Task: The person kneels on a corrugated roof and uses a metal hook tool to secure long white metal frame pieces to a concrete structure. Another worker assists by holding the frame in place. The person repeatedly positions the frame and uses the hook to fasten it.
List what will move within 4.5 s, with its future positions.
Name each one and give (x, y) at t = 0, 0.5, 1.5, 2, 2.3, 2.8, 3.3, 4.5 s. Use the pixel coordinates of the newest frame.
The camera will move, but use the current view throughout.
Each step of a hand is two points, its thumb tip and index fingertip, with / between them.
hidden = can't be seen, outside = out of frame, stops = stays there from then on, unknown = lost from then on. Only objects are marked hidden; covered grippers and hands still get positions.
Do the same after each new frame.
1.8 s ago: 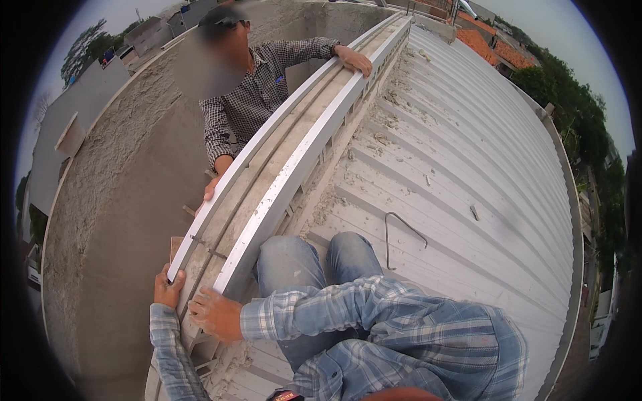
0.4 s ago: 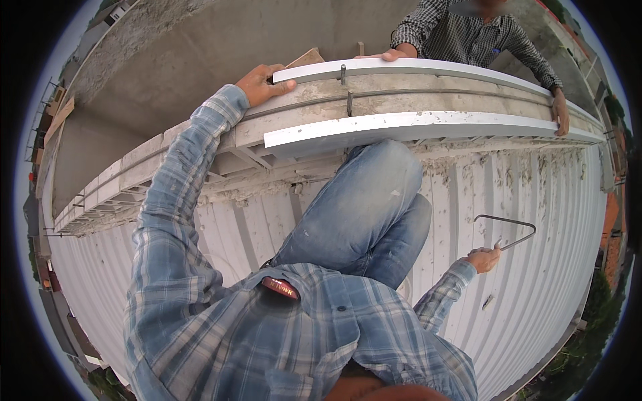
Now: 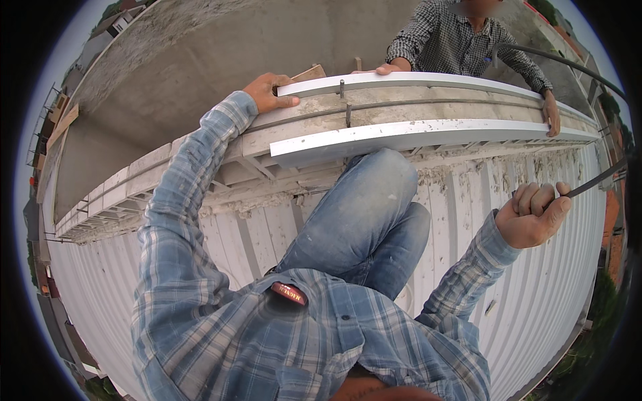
bent metal rod hook: (607, 130) (588, 164) (530, 109) (459, 73) (454, 32) (456, 32) (461, 22) (413, 29)
small plywood piece: (307, 74) (310, 74) (388, 144) (391, 140) (391, 139) (387, 141) (380, 143) (370, 147)
left hand: (298, 103)/(295, 91) (310, 97)/(297, 86) (372, 151)/(373, 140) (369, 148)/(370, 139) (372, 150)/(371, 143) (370, 153)/(373, 137) (372, 158)/(370, 116) (369, 155)/(368, 130)
right hand: (567, 206)/(556, 183) (547, 195)/(523, 181) (498, 155)/(473, 145) (452, 115)/(430, 119) (447, 101)/(427, 105) (445, 97)/(425, 105) (437, 99)/(422, 111) (405, 98)/(392, 115)

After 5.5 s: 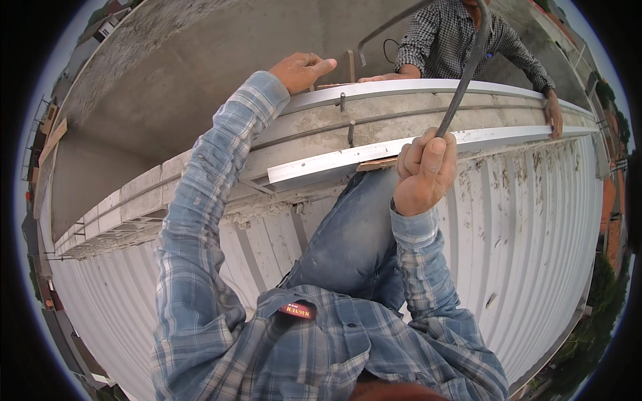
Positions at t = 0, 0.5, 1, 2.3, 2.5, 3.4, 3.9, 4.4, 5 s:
bent metal rod hook: (480, 45) (439, 39) (400, 48) (409, 55) (433, 54) (449, 268) (447, 269) (438, 270) (441, 263)
left hand: (335, 66)/(323, 70) (349, 84)/(334, 91) (351, 85)/(331, 95) (326, 88)/(326, 77) (334, 87)/(332, 84) (293, 64)/(282, 55) (269, 55)/(268, 50) (295, 86)/(289, 86) (306, 87)/(297, 77)
right hand: (444, 140)/(421, 144) (428, 127)/(404, 128) (402, 110)/(386, 109) (408, 114)/(390, 122) (430, 109)/(409, 113) (425, 290)/(418, 291) (421, 288)/(407, 291) (413, 284)/(400, 285) (415, 282)/(404, 281)

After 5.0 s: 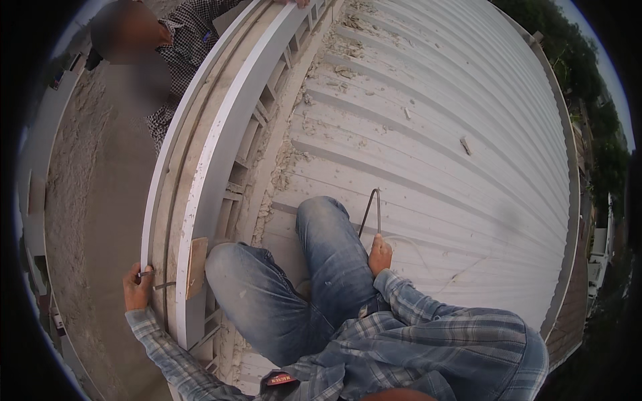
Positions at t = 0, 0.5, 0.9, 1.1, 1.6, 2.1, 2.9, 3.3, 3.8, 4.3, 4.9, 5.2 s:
bent metal rod hook: (376, 195) (368, 194) (368, 190) (363, 192) (364, 194) outside (80, 166) (90, 189) (91, 191) (123, 196) (141, 203) (160, 196)
left hand: (147, 269)/(140, 266) (132, 276)/(131, 271) (143, 266)/(142, 262) (139, 270)/(136, 267) (144, 272)/(142, 270) (155, 264)/(153, 259) (147, 245)/(153, 239) (148, 243)/(154, 236) (146, 244)/(148, 238) (196, 287)/(169, 289) (200, 273)/(186, 279) (197, 274)/(184, 280)
right hand: (377, 236)/(372, 243) (375, 231)/(369, 242) (374, 229)/(370, 236) (369, 229)/(365, 237) (365, 230)/(362, 238) (389, 176)/(373, 211) (114, 228)/(140, 242) (123, 240)/(147, 255) (131, 249)/(152, 265) (134, 249)/(156, 265) (148, 257)/(169, 274) (166, 255)/(187, 270)

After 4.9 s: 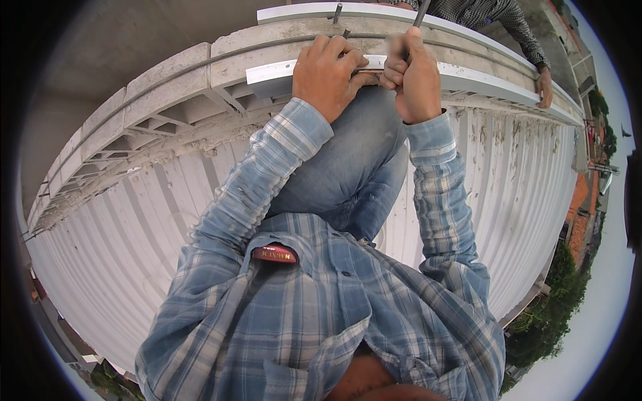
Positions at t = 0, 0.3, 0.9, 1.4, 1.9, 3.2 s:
bent metal rod hook: (422, 12) (432, 32) (437, 35) (481, 23) (480, 34) (450, 46)
small plywood piece: (367, 76) (371, 75) (376, 75) (387, 81) (399, 89) (387, 82)
left hand: (368, 78)/(360, 64) (369, 76)/(365, 63) (362, 78)/(363, 60) (219, 63)/(204, 54) (264, 6)/outside (371, 15)/(350, 16)
right hand: (415, 31)/(395, 53) (418, 51)/(395, 71) (395, 68)/(399, 64) (410, 72)/(426, 69) (421, 79)/(433, 82) (402, 128)/(412, 124)

